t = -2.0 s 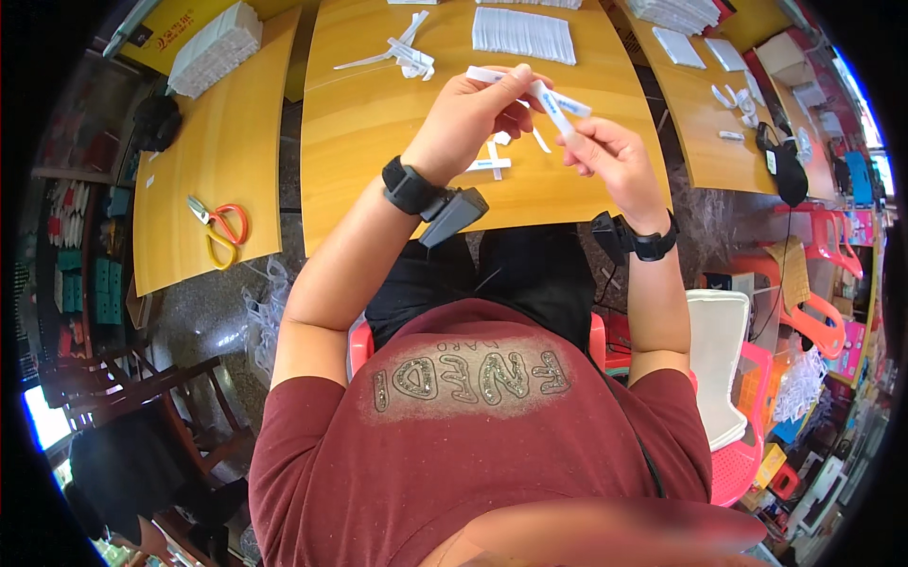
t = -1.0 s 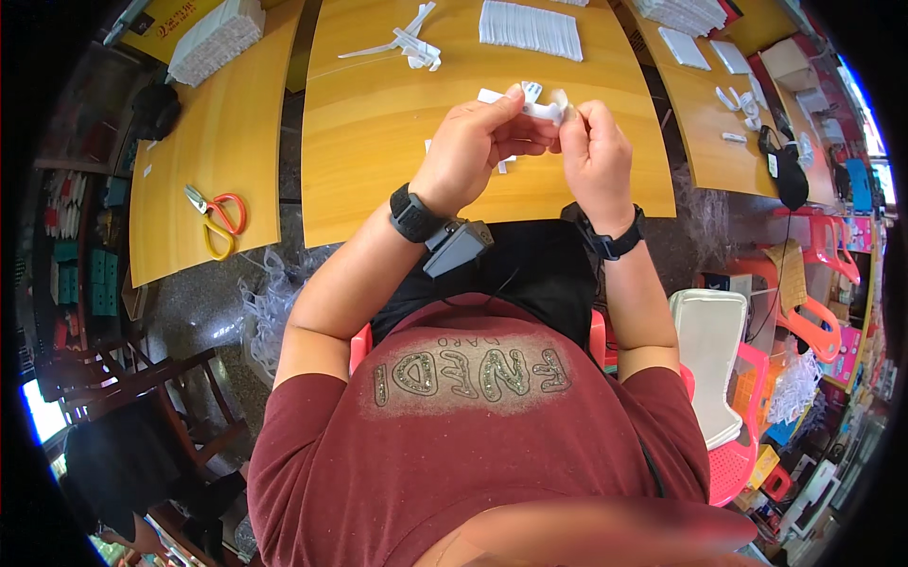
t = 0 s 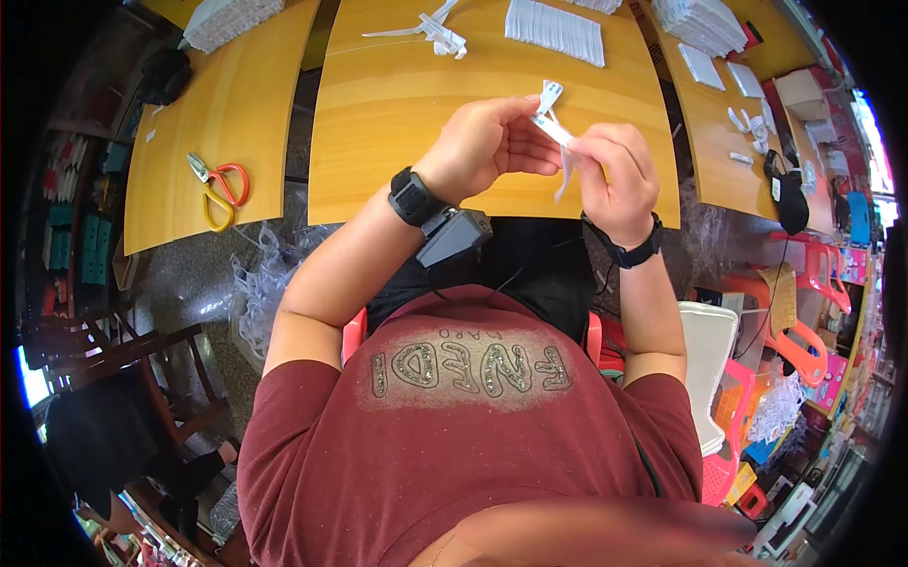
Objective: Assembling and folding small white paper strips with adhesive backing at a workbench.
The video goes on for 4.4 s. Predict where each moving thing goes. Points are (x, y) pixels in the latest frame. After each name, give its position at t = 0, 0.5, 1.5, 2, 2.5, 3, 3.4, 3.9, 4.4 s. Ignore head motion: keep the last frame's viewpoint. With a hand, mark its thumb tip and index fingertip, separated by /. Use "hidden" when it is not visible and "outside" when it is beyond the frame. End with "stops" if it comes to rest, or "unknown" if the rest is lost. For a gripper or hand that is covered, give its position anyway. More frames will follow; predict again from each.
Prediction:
white paper strip with blue print: (546, 125) (514, 124) (478, 149) (450, 144) (442, 143) (457, 143) (474, 142) (466, 144) (466, 144)
white paper strip with blue print: (566, 170) (572, 138) (572, 138) (572, 138) (572, 138) (572, 138) (572, 138) (572, 138) (574, 175)
left hand: (522, 92)/(553, 128) (494, 87)/(536, 117) (495, 167)/(498, 176) (442, 172)/(447, 158) (445, 175)/(451, 159) (456, 160)/(454, 151) (451, 159)/(451, 152) (445, 160)/(443, 145) (522, 171)/(544, 150)
right hand: (576, 145)/(579, 142) (601, 124)/(598, 102) (519, 159)/(515, 154) (481, 149)/(488, 154) (476, 150)/(488, 156) (494, 148)/(505, 151) (532, 150)/(537, 153) (573, 207)/(563, 173) (578, 198)/(576, 189)

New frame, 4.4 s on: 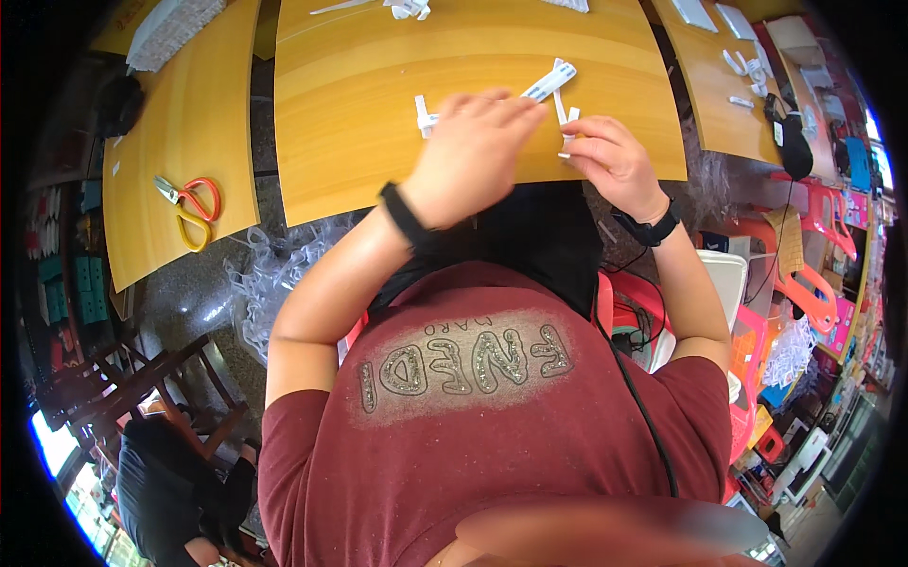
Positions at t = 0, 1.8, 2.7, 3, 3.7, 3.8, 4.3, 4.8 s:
white paper strip with blue print: (570, 133) (544, 120) (495, 163) (476, 126) (457, 118) stops
left hand: (511, 133)/(533, 108) (521, 65)/(538, 77) (495, 170)/(496, 158) (423, 139)/(423, 127) (424, 147)/(430, 127) (424, 147)/(431, 127) (431, 134)/(428, 112) (427, 131)/(426, 119)
right hand: (576, 156)/(573, 147) (580, 84)/(585, 69) (515, 160)/(507, 147) (487, 124)/(489, 124) (463, 112)/(476, 117) (462, 113)/(477, 116) (457, 111)/(474, 113) (457, 119)/(469, 117)

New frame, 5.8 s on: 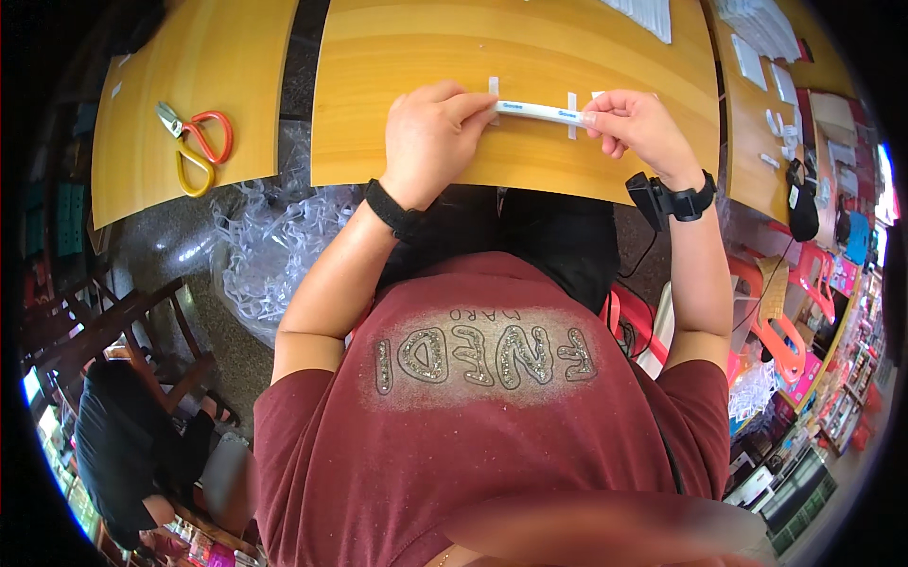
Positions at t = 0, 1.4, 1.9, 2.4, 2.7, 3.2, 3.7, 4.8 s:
white paper strip with blue print: (541, 112) (570, 120) stops
white paper strip with blue print: (602, 95) (615, 100) (623, 87) (602, 58) (618, 90) (621, 107) (634, 130) (576, 72)
white paper strip with blue print: hidden hidden hidden (646, 98) hidden hidden hidden (666, 126)
left hand: (490, 113)/(489, 101) (527, 120)/(528, 100) (612, 83)/(598, 70) (621, 25)/(617, 43) (624, 61)/(620, 62) (617, 73)/(621, 82) (630, 85)/(621, 89) (552, 52)/(561, 60)
right hand: (587, 114)/(584, 117) (607, 115)/(613, 100) (628, 103)/(632, 100) (654, 106)/(657, 98) (643, 69)/(636, 66) (631, 95)/(635, 91) (645, 92)/(640, 90) (587, 87)/(580, 78)

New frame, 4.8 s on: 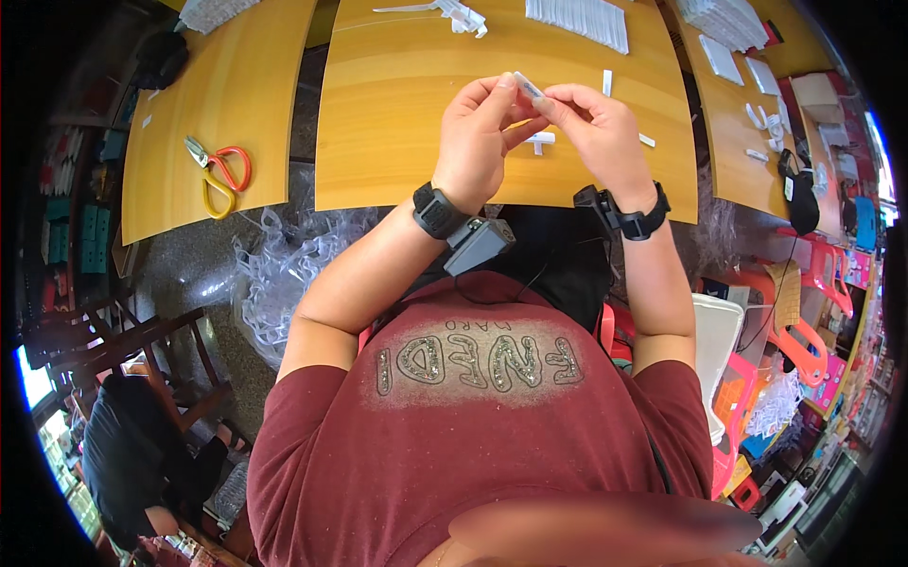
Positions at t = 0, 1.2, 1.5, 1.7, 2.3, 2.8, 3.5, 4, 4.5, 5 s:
white paper strip with blue print: (531, 92) (494, 135) (494, 135) (495, 136) (513, 137) (512, 136) stops
white paper strip with blue print: (640, 136) (640, 136) (640, 136) (640, 136) (640, 136) (640, 136) (615, 152) (603, 152) (602, 207) (608, 176)
white paper strip with blue print: (607, 88) (607, 88) (607, 88) (607, 88) (607, 88) (607, 88) (607, 88) (607, 88) (604, 185) (550, 186)
left hand: (508, 78)/(519, 84) (467, 161)/(472, 144) (468, 159)/(469, 143) (474, 147)/(472, 131) (471, 144)/(468, 137) (473, 147)/(467, 135) (467, 144)/(462, 128) (517, 172)/(524, 157) (580, 214)/(611, 181) (540, 184)/(541, 194)
right hand: (544, 104)/(541, 98) (508, 132)/(512, 144) (507, 131)/(513, 145) (504, 131)/(511, 142) (559, 136)/(558, 135) (553, 143)/(556, 132) (619, 159)/(625, 149) (607, 156)/(613, 154) (606, 215)/(608, 202) (606, 184)/(605, 178)

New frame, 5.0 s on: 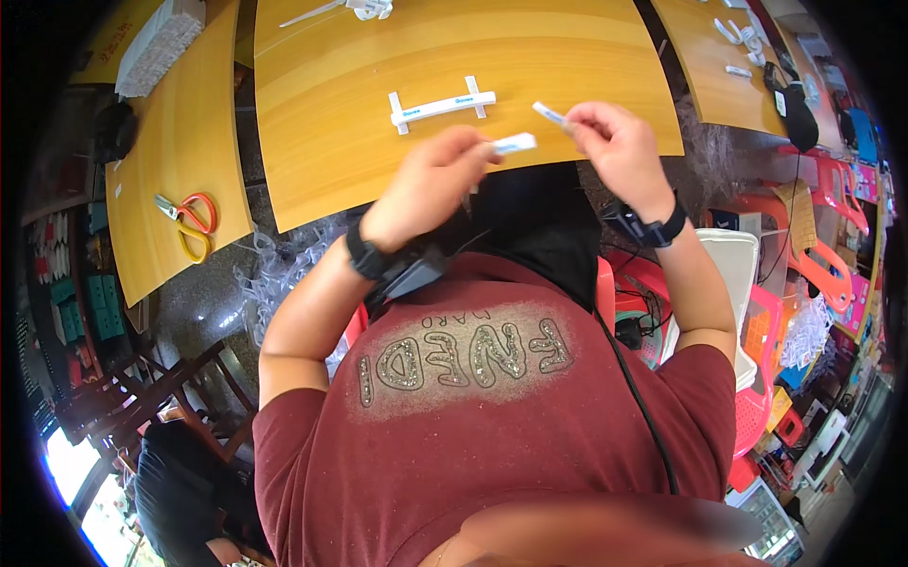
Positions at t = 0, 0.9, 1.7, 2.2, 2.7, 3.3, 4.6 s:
white paper strip with blue print: (565, 122) (460, 128) (435, 110) (436, 107) (459, 104) (451, 106) hidden
white paper strip with blue print: (497, 149) (394, 144) (400, 146) (408, 126) (396, 120) (375, 122) (418, 112)
left hand: (488, 149)/(494, 159) (412, 148)/(414, 128) (410, 151)/(414, 119) (412, 132)/(417, 106) (413, 126)/(410, 111) (383, 113)/(410, 107) (403, 139)/(407, 123)
right hand: (567, 131)/(565, 125) (468, 123)/(473, 123) (443, 103)/(456, 108) (442, 100)/(454, 102) (505, 91)/(506, 92) (483, 90)/(483, 82) (439, 105)/(446, 109)

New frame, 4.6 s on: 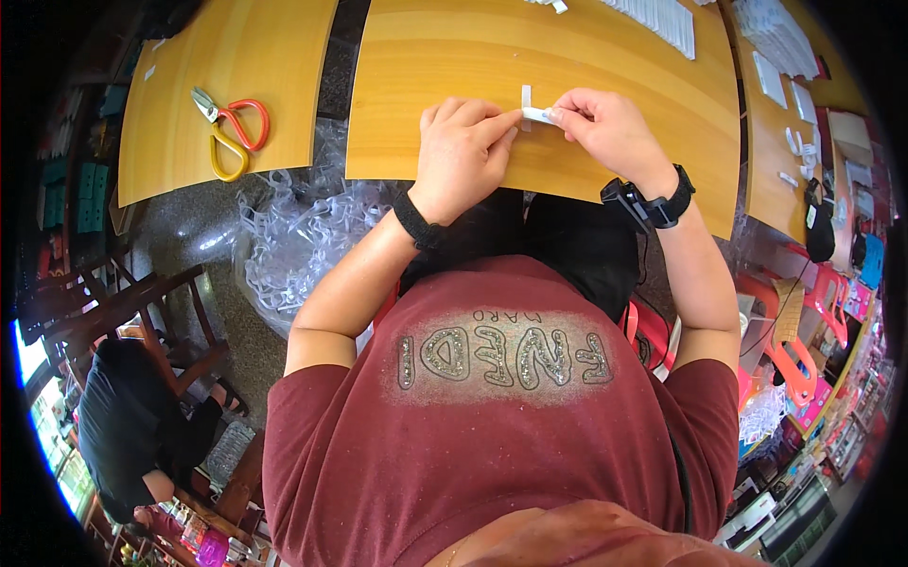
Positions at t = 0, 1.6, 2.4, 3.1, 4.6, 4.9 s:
white paper strip with blue print: (549, 116) (574, 121) stops
white paper strip with blue print: hidden hidden hidden (640, 27) (665, 78) (669, 65)
left hand: (509, 131)/(519, 118) (529, 120)/(525, 112) (510, 81)/(500, 63) outside/(549, 3) (608, 100)/(617, 93) (598, 66)/(587, 61)
right hand: (555, 114)/(556, 119) (609, 124)/(609, 124) (539, 2)/outside (642, 18)/(618, 21) (656, 71)/(629, 89) (682, 58)/(655, 51)

